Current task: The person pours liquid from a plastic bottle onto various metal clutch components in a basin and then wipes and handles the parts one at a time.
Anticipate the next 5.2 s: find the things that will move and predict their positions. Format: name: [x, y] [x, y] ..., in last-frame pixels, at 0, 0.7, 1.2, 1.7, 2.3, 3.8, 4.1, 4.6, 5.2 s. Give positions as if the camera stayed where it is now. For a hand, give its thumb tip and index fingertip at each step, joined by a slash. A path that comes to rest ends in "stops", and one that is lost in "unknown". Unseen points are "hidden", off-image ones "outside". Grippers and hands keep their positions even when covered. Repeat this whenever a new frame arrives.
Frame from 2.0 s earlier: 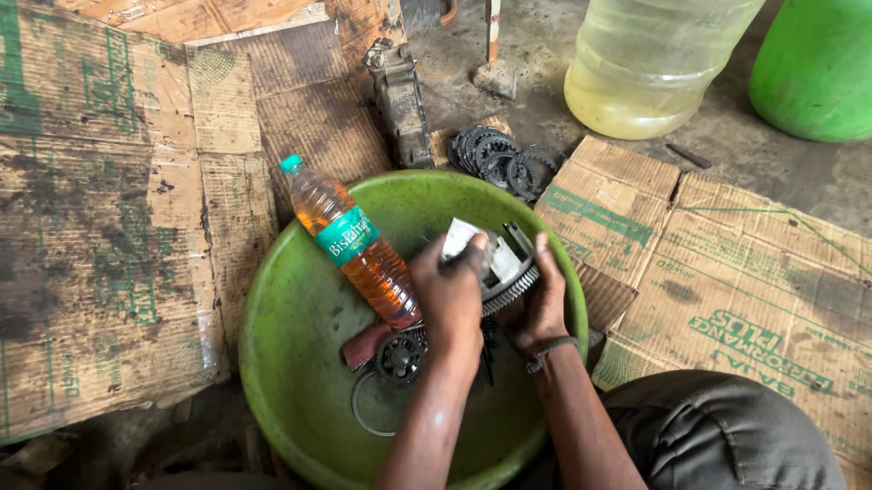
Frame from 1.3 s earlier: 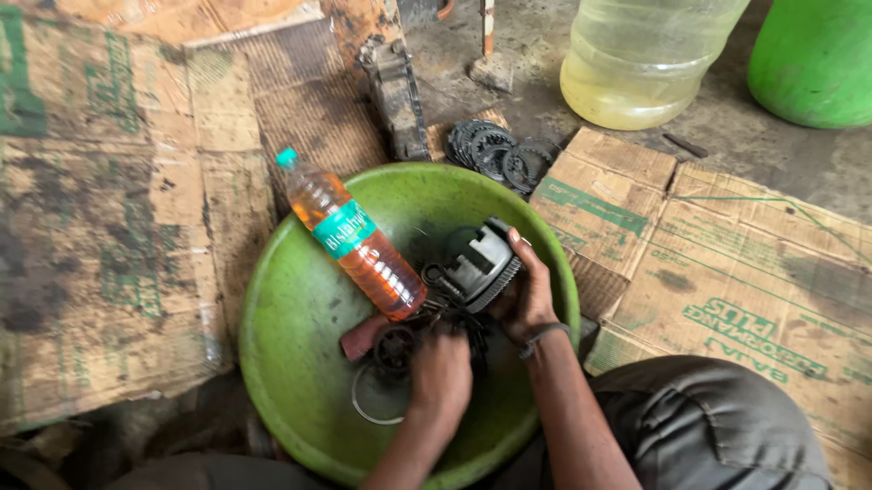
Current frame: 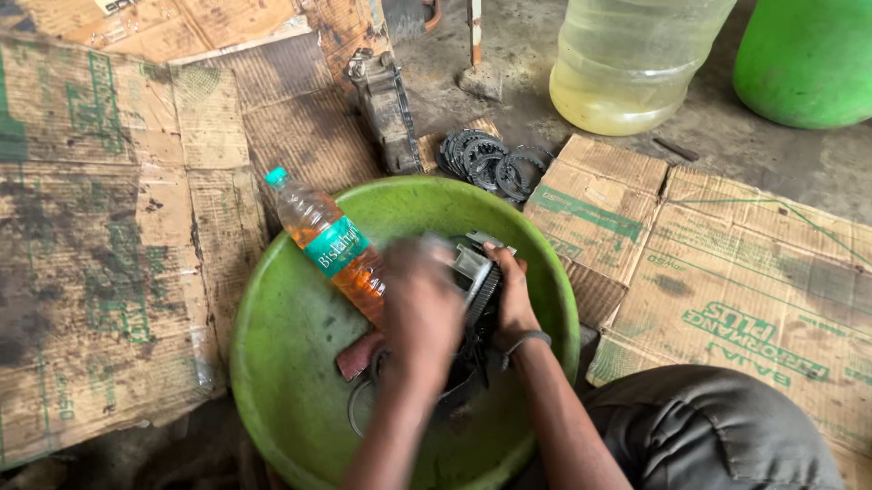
metal clutch basket with gear rim: [476, 279] [471, 279] [476, 280] [472, 281] [469, 276] [482, 259] [479, 265] [481, 265] [468, 280]
small cleaning brush with metal band: [435, 253] [438, 283] [427, 287] [415, 276] [403, 288] [468, 381] [453, 277] [433, 273] [424, 258]
left hand: [441, 270]/[442, 257] [432, 300]/[433, 275] [427, 302]/[421, 274] [421, 287]/[423, 268] [403, 301]/[406, 276] [459, 392]/[458, 383] [451, 301]/[455, 275] [431, 288]/[439, 274] [445, 246]/[440, 248]
right hand: [492, 245]/[478, 250] [500, 241]/[471, 248] [506, 243]/[473, 243] [505, 243]/[474, 244] [510, 242]/[467, 247] [532, 232]/[454, 245] [508, 247]/[458, 257] [518, 246]/[462, 256] [513, 233]/[457, 251]

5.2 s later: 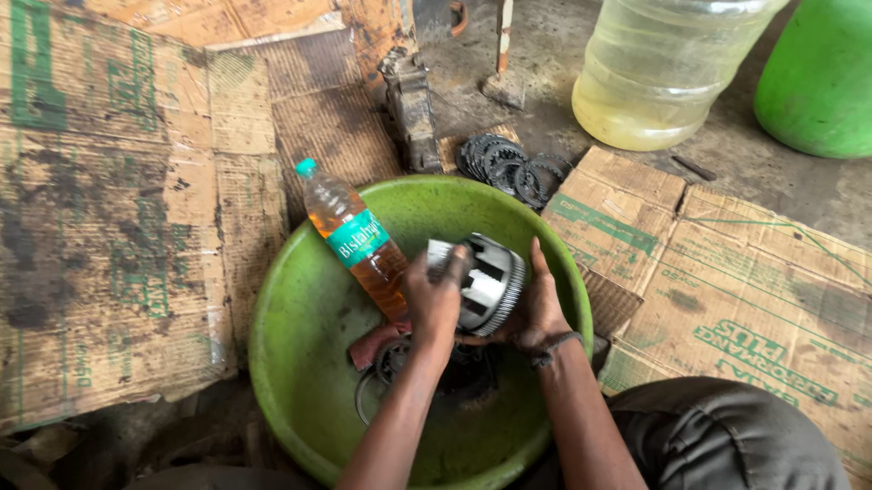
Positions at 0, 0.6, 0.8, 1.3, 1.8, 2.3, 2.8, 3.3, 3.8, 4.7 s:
metal clutch basket with gear rim: [488, 284] [482, 263] [487, 270] [500, 278] [507, 255] [493, 269] [490, 280] [510, 271] [506, 265] [504, 259]
small cleaning brush with metal band: [446, 260] [440, 349] [448, 338] [472, 307] [476, 282] [479, 260] [501, 228] [493, 271] [477, 261] hidden
left hand: [467, 249]/[461, 252] [441, 359]/[446, 353] [462, 368]/[459, 360] [473, 308]/[471, 298] [512, 284]/[514, 262] [481, 277]/[485, 259] [484, 225]/[488, 206] [481, 271]/[487, 255] [477, 281]/[480, 262] [460, 374]/[461, 383]
right hand: [534, 240]/[477, 255] [530, 240]/[487, 238] [536, 241]/[481, 245] [543, 238]/[500, 243] [536, 240]/[500, 242] [531, 246]/[484, 260] [520, 239]/[473, 256] [540, 246]/[485, 253] [543, 251]/[481, 257] [559, 237]/[514, 229]

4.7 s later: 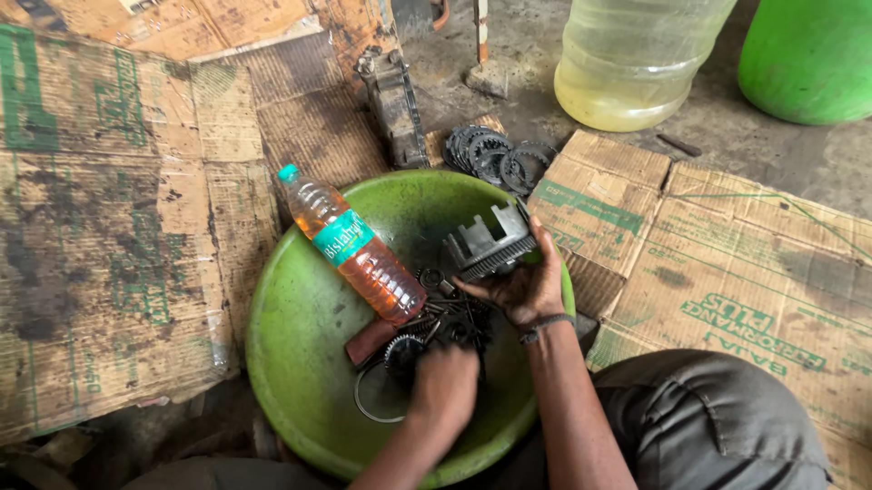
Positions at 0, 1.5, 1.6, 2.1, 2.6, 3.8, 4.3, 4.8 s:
metal clutch basket with gear rim: [490, 245] [481, 261] [479, 261] [463, 255] [490, 224] [486, 256] [478, 268] [467, 267]
small cleaning brush with metal band: hidden [476, 265] [446, 303] [434, 268] [451, 234] hidden [472, 273] [489, 269]
left hand: [457, 360]/[459, 368] [475, 280]/[474, 261] [450, 306]/[448, 287] [454, 264]/[434, 243] [471, 230]/[463, 220] [464, 341]/[467, 332] [474, 275]/[466, 260] [494, 269]/[485, 261]
right hand: [541, 221]/[500, 215] [504, 221]/[471, 236] [505, 224]/[473, 237] [496, 221]/[471, 238] [536, 218]/[498, 228] [521, 237]/[503, 234] [501, 241]/[495, 242] [497, 238]/[498, 242]

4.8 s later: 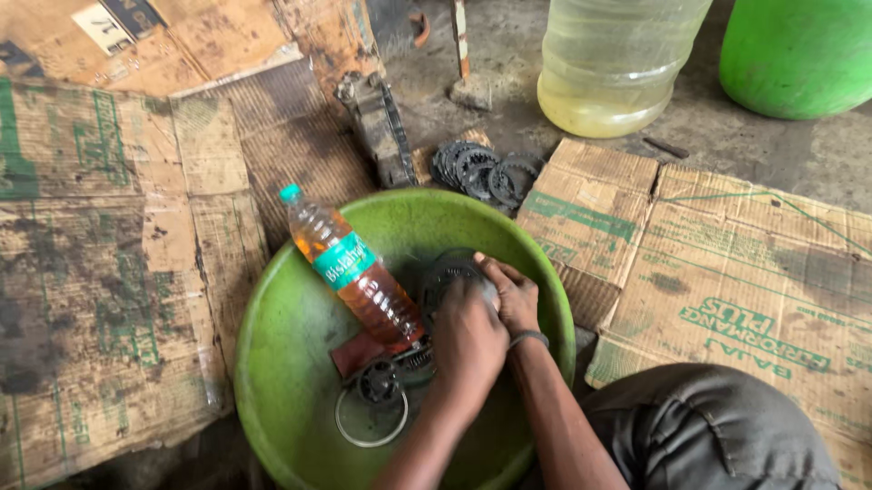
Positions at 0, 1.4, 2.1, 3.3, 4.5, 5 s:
small cleaning brush with metal band: [476, 290] [454, 264] [433, 262] hidden [416, 315] [443, 322]
left hand: [480, 290]/[471, 282] [448, 273]/[453, 251] [434, 274]/[449, 249] [451, 394]/[451, 388] [407, 342]/[408, 314] [447, 327]/[437, 324]

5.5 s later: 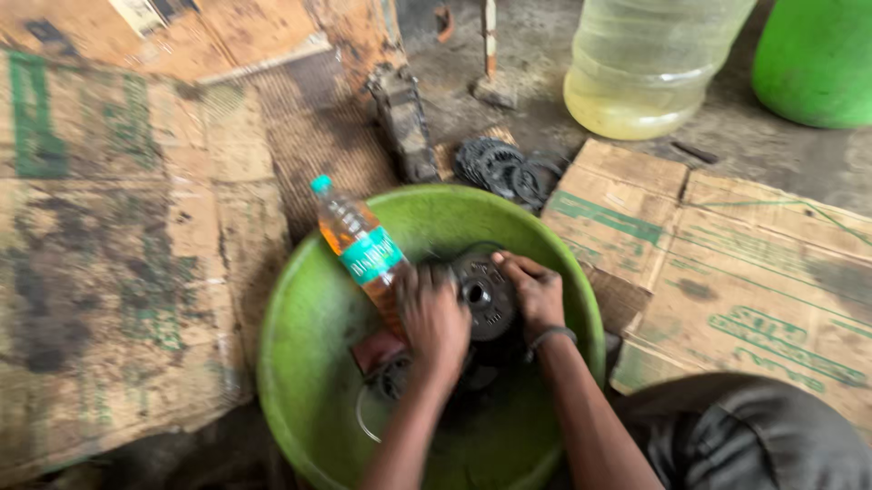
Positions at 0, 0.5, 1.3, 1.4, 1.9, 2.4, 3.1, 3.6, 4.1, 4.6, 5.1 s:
small cleaning brush with metal band: [439, 276] [445, 282] [480, 289] [474, 291] [454, 296] [456, 305] [458, 318] hidden hidden hidden [473, 279]
left hand: [454, 299]/[441, 279] [448, 293]/[447, 290] [464, 287]/[498, 277] [457, 280]/[499, 269] [441, 322]/[448, 295] [487, 373]/[484, 370] [463, 335]/[458, 323] [475, 343]/[469, 310] [475, 339]/[462, 317] [496, 319]/[495, 300] [466, 282]/[475, 252]

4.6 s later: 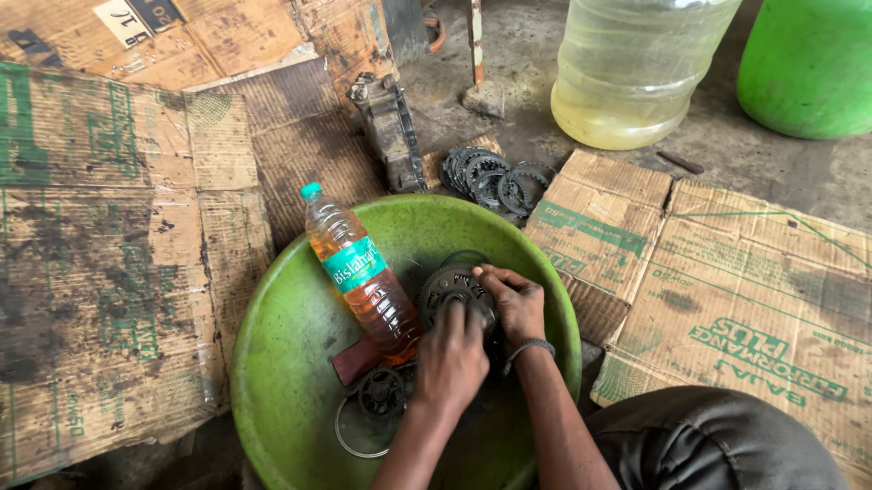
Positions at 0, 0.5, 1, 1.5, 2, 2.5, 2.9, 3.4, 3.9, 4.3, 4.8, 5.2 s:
small cleaning brush with metal band: hidden [455, 291] [432, 298] [433, 301] [426, 280] [436, 391] [443, 365] [453, 330] [479, 319] [468, 321] [435, 285] [445, 325]
left hand: [477, 333]/[475, 314] [448, 294]/[457, 263] [425, 300]/[433, 287] [445, 300]/[432, 307] [438, 287]/[431, 296] [434, 412]/[433, 408] [457, 396]/[461, 391] [445, 348]/[446, 330] [454, 347]/[454, 329] [449, 343]/[449, 322] [435, 308]/[429, 297] [452, 316]/[449, 319]
right hand: [477, 271]/[480, 269] [484, 268]/[483, 268] [482, 269]/[482, 270] [483, 270]/[483, 271] [485, 273]/[484, 273] [489, 275]/[480, 267] [486, 283]/[490, 270] stops

